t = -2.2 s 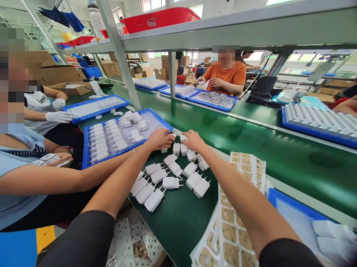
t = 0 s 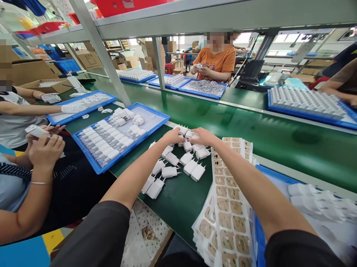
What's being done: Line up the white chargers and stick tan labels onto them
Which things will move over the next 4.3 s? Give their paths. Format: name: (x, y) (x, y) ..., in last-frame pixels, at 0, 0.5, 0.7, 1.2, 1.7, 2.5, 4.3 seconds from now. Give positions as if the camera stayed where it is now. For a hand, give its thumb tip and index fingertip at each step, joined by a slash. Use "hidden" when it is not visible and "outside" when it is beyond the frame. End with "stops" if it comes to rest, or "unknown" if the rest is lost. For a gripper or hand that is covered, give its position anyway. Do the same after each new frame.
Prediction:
white USB charger: (182, 132) (180, 139) (180, 139) (180, 138) (182, 134) (166, 161) outside
white USB charger: (192, 136) (187, 144) (188, 143) (187, 141) (187, 139) (188, 175) outside
left hand: (185, 141)/(179, 129) (181, 147)/(182, 136) (182, 145)/(183, 136) (182, 141)/(183, 135) (182, 138)/(181, 136) (172, 171)/(166, 154) outside
right hand: (190, 140)/(190, 131) (187, 152)/(187, 143) (187, 151)/(188, 144) (186, 145)/(189, 142) (184, 140)/(188, 139) (178, 196)/(175, 159) outside

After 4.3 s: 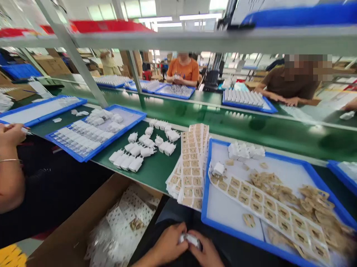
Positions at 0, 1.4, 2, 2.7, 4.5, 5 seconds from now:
white USB charger: (183, 238) (119, 176) (148, 117) stops
white USB charger: (193, 240) hidden (175, 118) (179, 128) hidden (184, 136)
white USB charger: hidden hidden (168, 125) (168, 125) (168, 125) (177, 130)
left hand: (185, 240)/(187, 235) (126, 179)/(126, 168) (147, 122)/(150, 117) (148, 120)/(152, 116) (169, 132)/(178, 128) (170, 131)/(178, 127)

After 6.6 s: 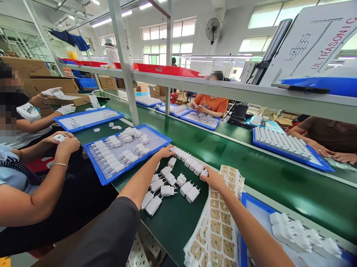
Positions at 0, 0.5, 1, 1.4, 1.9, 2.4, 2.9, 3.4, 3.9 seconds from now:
white USB charger: (172, 162) (172, 162) (172, 162) (170, 158) (168, 158) (171, 157) (167, 156) (165, 157) (166, 159)
right hand: (202, 176)/(204, 167) (201, 172)/(203, 168) (201, 176)/(204, 166) (200, 177)/(203, 167) (202, 174)/(204, 167) (167, 173)/(169, 167) (161, 173)/(163, 167) (164, 166)/(167, 163) (165, 166)/(167, 155)

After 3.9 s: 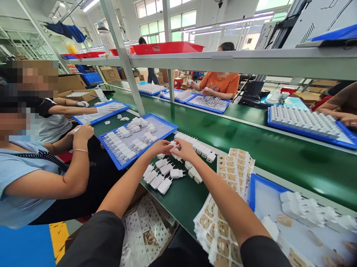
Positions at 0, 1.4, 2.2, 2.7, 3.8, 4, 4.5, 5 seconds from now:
white USB charger: (173, 145) (209, 221) (182, 197) (181, 148) (178, 147) stops
white USB charger: (176, 150) (225, 244) (251, 230) (196, 153) hidden hidden hidden hidden
white USB charger: (200, 177) (200, 177) (200, 177) (200, 177) (200, 177) (199, 176) (202, 178) (204, 184)
left hand: (175, 145)/(173, 147) (229, 256)/(220, 249) (190, 203)/(187, 200) (182, 154)/(180, 147) (183, 163)/(190, 157) (189, 166)/(193, 163) (187, 169)/(194, 165) (187, 169)/(193, 166)
right hand: (172, 152)/(174, 142) (233, 239)/(219, 221) (253, 243)/(248, 212) (194, 157)/(193, 149) (192, 172)/(191, 161) (196, 179)/(194, 168) (198, 182)/(194, 172) (200, 187)/(194, 175)

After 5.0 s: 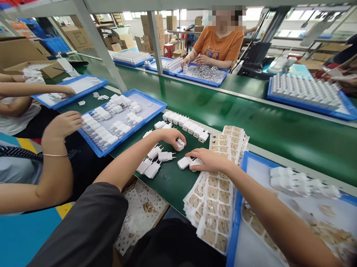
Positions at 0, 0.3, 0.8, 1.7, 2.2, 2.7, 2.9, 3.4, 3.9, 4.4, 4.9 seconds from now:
white USB charger: (180, 144) (181, 142) (179, 140) (173, 145) hidden hidden hidden hidden hidden hidden hidden
white USB charger: (184, 162) (184, 162) (184, 162) (176, 170) (170, 185) (180, 168) (182, 164) (186, 146) (182, 142) stops
white USB charger: (196, 164) (195, 163) (194, 165) (191, 167) (189, 168) (188, 174) (188, 173) (192, 152) (187, 146) stops
left hand: (178, 150)/(185, 146) (178, 148)/(185, 145) (182, 143)/(179, 137) (179, 146)/(184, 143) (172, 178)/(178, 168) (177, 169)/(181, 156) (178, 170)/(182, 157) (178, 148)/(182, 143) (169, 134)/(174, 129) (163, 130)/(170, 126) (172, 126)/(168, 122)
right hand: (191, 168)/(186, 156) (191, 169)/(185, 156) (190, 170)/(186, 157) (181, 161)/(185, 154) (186, 162)/(186, 154) (193, 171)/(185, 159) (190, 180)/(181, 163) (197, 155)/(186, 148) (195, 146)/(182, 142) (195, 147)/(181, 141) (190, 196)/(180, 182)

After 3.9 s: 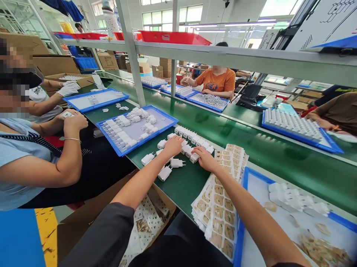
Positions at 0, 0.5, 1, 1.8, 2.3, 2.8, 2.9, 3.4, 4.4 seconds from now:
left hand: (179, 145)/(184, 141) (174, 141)/(180, 138) (181, 139)/(178, 135) (176, 137)/(175, 135) (179, 138)/(177, 136) (179, 139)/(177, 137) (179, 139)/(178, 136) (178, 138)/(176, 134) (170, 121)/(168, 118)
right hand: (201, 158)/(191, 153) (202, 158)/(190, 152) (200, 198)/(190, 185) (184, 199)/(184, 176) (184, 199)/(185, 176) (184, 199)/(184, 176) (184, 199)/(184, 176) (185, 198)/(185, 175) (200, 176)/(201, 164)

